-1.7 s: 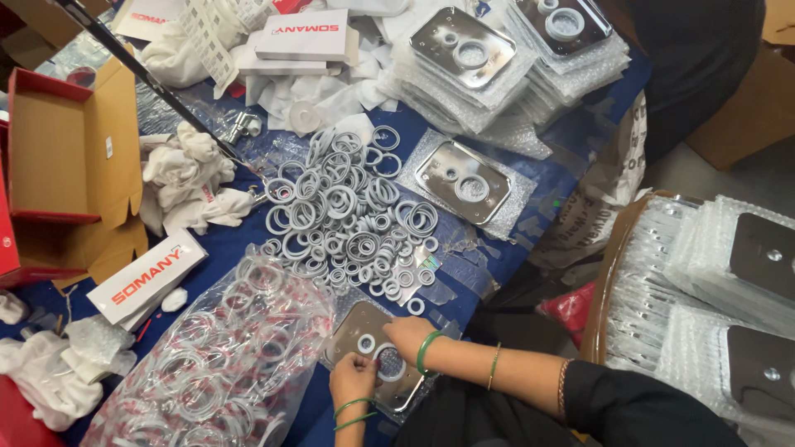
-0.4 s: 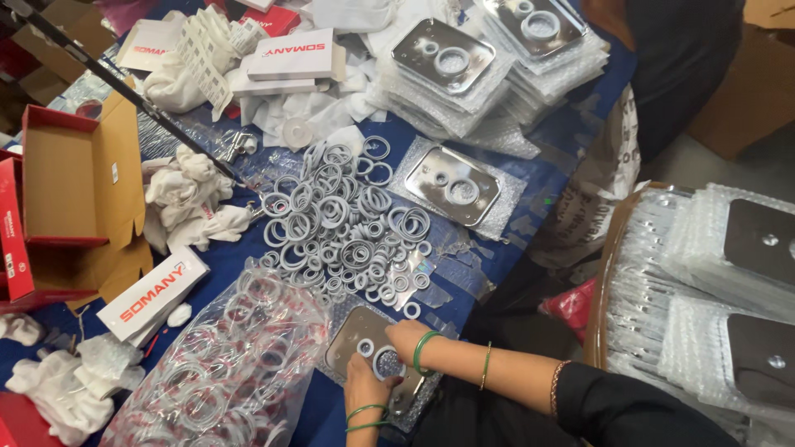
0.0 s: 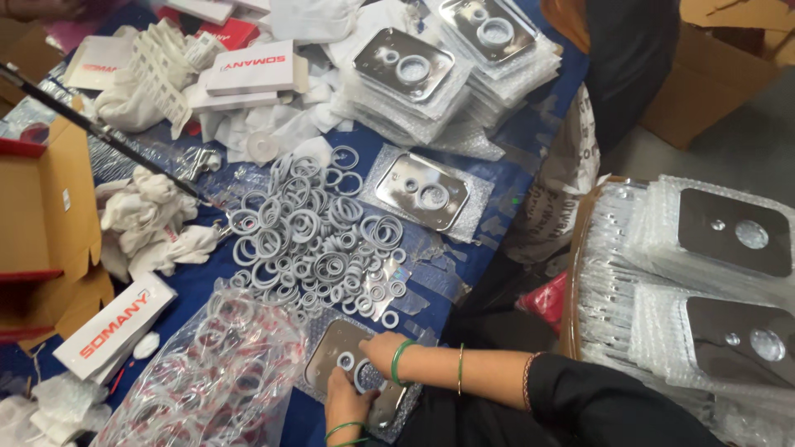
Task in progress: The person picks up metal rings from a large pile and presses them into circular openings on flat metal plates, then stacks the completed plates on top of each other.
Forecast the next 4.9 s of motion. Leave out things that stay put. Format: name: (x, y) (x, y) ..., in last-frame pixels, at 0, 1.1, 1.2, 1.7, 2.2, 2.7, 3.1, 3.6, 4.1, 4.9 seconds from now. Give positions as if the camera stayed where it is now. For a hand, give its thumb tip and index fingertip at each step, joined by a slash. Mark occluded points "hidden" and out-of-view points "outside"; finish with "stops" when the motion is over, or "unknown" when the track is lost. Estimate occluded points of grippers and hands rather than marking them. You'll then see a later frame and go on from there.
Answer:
chrome plate with two holes: (358, 370) (341, 375) (341, 373) (351, 372) (352, 374) (351, 374) (355, 374) (359, 373) (358, 372) (352, 370)
large grey ring: (369, 375) hidden hidden (364, 391) (364, 386) (364, 384) (366, 384) (370, 382) (369, 381) (363, 378)
left hand: (377, 393)/(349, 382) (360, 390)/(348, 391) (360, 389)/(348, 391) (356, 386)/(348, 397) (355, 380)/(346, 391) (352, 386)/(348, 391) (355, 381)/(351, 390) (360, 376)/(353, 387) (362, 373)/(354, 386) (361, 388)/(349, 382)
right hand: (383, 364)/(372, 352) (372, 375)/(368, 372) (372, 377)/(368, 373) (375, 374)/(373, 368) (372, 366)/(370, 358) (378, 366)/(371, 356) (377, 366)/(370, 356) (386, 387)/(370, 355) (387, 386)/(369, 356) (377, 399)/(363, 356)

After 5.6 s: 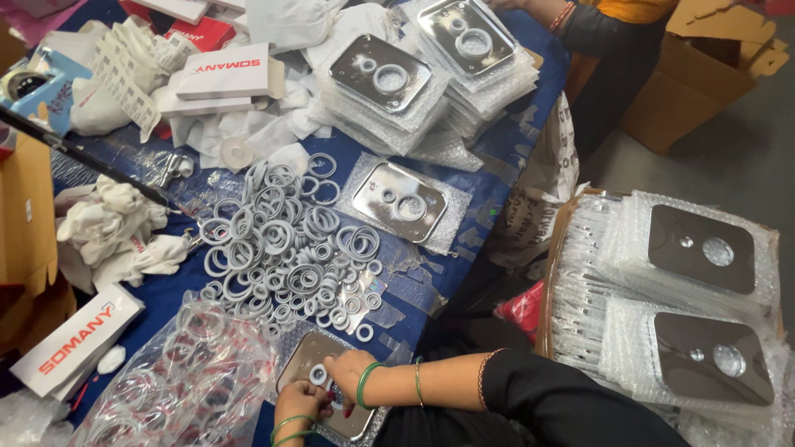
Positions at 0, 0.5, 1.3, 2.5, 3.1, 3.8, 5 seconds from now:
chrome plate with two holes: (329, 385) (334, 384) (331, 380) (329, 375) (332, 384) (348, 386) (401, 194)
bubble wrap sleeve: (328, 385) (328, 385) (328, 385) (329, 380) (324, 376) (333, 374) (395, 198)
large grey ring: (339, 395) (342, 392) (344, 383) (341, 380) (343, 392) (358, 395) (409, 200)
small grey ring: (318, 374) (318, 374) (318, 374) (314, 365) (319, 372) (334, 373) (389, 186)
left hand: (329, 394)/(327, 397) (336, 390)/(330, 398) (333, 376)/(321, 384) (307, 406)/(293, 401) (307, 392)/(286, 390) (303, 385)/(289, 369) (357, 238)/(347, 221)
right hand: (349, 416)/(339, 370) (349, 416)/(342, 369) (342, 403)/(337, 364) (352, 352)/(351, 340) (355, 364)/(347, 346) (360, 350)/(352, 331) (433, 179)/(428, 163)

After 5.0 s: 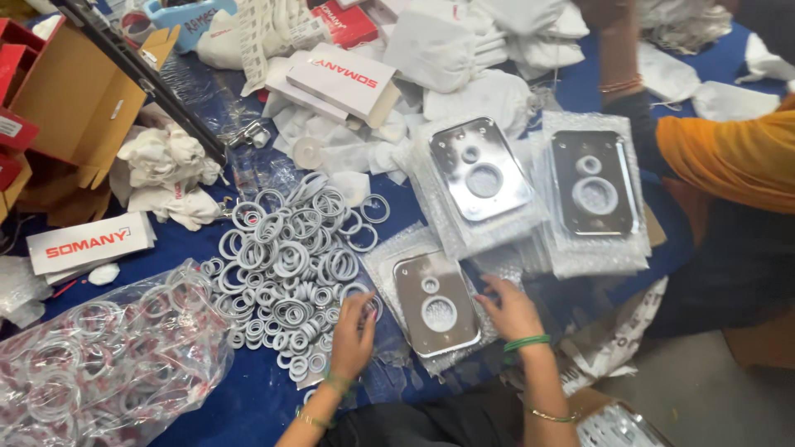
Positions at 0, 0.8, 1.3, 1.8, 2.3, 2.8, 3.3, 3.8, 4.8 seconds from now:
left hand: (371, 317)/(372, 295) (329, 348)/(309, 334) (333, 349)/(315, 337) (322, 344)/(306, 332) (320, 344)/(305, 334) (318, 345)/(303, 337) (318, 345)/(303, 334) stops
right hand: (477, 299)/(483, 279) (436, 254)/(434, 233) (410, 244)/(405, 219) (474, 127)/(456, 127) (509, 66)/(506, 89) (420, 197)/(413, 188) (357, 354)/(344, 326) (352, 358)/(334, 332) (354, 357)/(327, 337)

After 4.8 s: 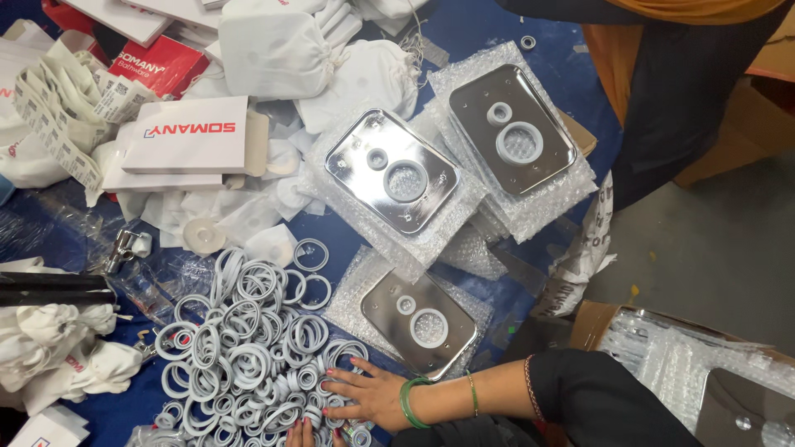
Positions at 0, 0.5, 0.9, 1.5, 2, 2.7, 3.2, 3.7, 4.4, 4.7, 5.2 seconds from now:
left hand: (328, 416)/(302, 409) (329, 419)/(302, 412) (333, 424)/(305, 416) (334, 423)/(306, 415) (335, 424)/(305, 413) (333, 425)/(302, 415) (332, 426)/(302, 412) (332, 432)/(306, 421) outside/(333, 446) outside/(323, 438) outside/(317, 439)
right hand: (365, 415)/(328, 414) (361, 417)/(328, 411) (356, 417)/(325, 409) (355, 416)/(326, 407) (354, 417)/(323, 408) (353, 417)/(322, 406) (353, 418)/(321, 404) (349, 421)/(321, 406) (348, 412)/(330, 397) (344, 416)/(330, 400) (344, 421)/(324, 414)

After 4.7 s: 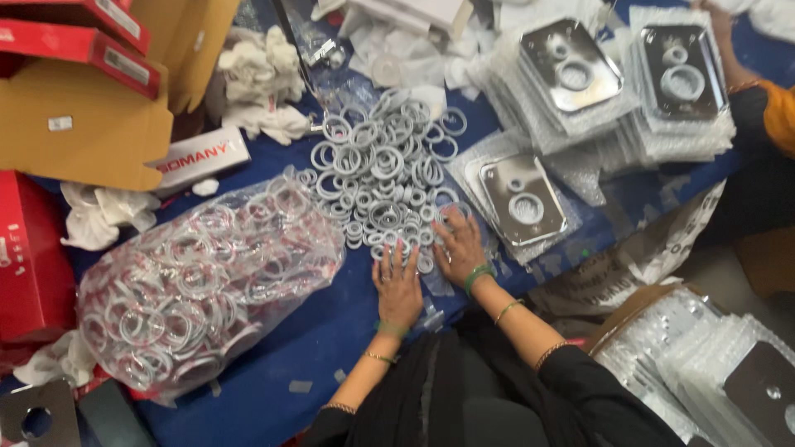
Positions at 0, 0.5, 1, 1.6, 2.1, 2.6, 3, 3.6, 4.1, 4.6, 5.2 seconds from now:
small grey ring: (697, 55) (697, 55) (697, 55) (697, 55) (697, 55) (697, 55) (726, 39) outside (595, 176) (468, 268) hidden
left hand: (420, 277)/(417, 250) (424, 276)/(413, 247) (426, 271)/(405, 244) (424, 268)/(405, 241) (432, 274)/(408, 246) (438, 262)/(418, 237) (437, 268)/(419, 243) (430, 280)/(410, 257) (428, 277)/(414, 257) (435, 280)/(424, 257) (438, 285)/(426, 257)
right hand: (435, 248)/(436, 223) (432, 254)/(427, 230) (439, 259)/(432, 243) (465, 260)/(465, 238) outside (662, 96)/(666, 83) (653, 91)/(655, 83) outside (589, 179)/(581, 173) (473, 280)/(467, 272) (617, 337)/(623, 323)

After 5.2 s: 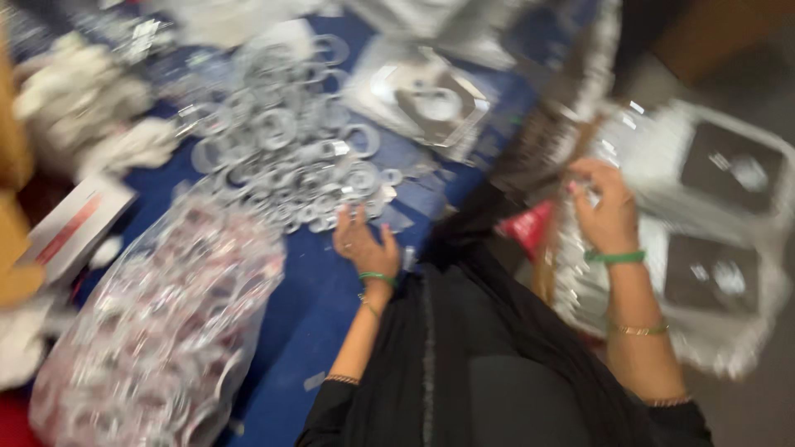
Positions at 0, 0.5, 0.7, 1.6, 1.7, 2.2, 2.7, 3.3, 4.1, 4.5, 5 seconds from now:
chrome plate with two holes: (733, 168) (733, 168) (733, 168) (790, 143) (790, 139) (466, 201) (414, 211) (415, 226) (363, 201) (355, 189) (359, 185)
bubble wrap sleeve: (727, 166) (727, 166) (727, 166) (770, 133) (749, 136) (459, 209) (336, 260) (395, 200) (349, 196) (340, 185) (353, 185)
left hand: (385, 227)/(358, 206) (400, 226)/(384, 205) (409, 227)/(394, 206) (434, 218)/(422, 194) (458, 212)/(446, 185) (426, 214)/(429, 211) (315, 279)/(309, 269) (369, 238)/(365, 212) (333, 226)/(322, 213) (329, 217)/(315, 204) (328, 208)/(305, 192)
right hand: (572, 186)/(572, 170) (736, 225)/(773, 198) (712, 211)/(739, 175) (793, 180)/outside (768, 169)/(781, 162) (487, 204)/(485, 182) (441, 188)/(427, 189) (432, 196)/(421, 188) (426, 83)/(416, 80) (421, 85)/(417, 80) (404, 109)/(401, 108)

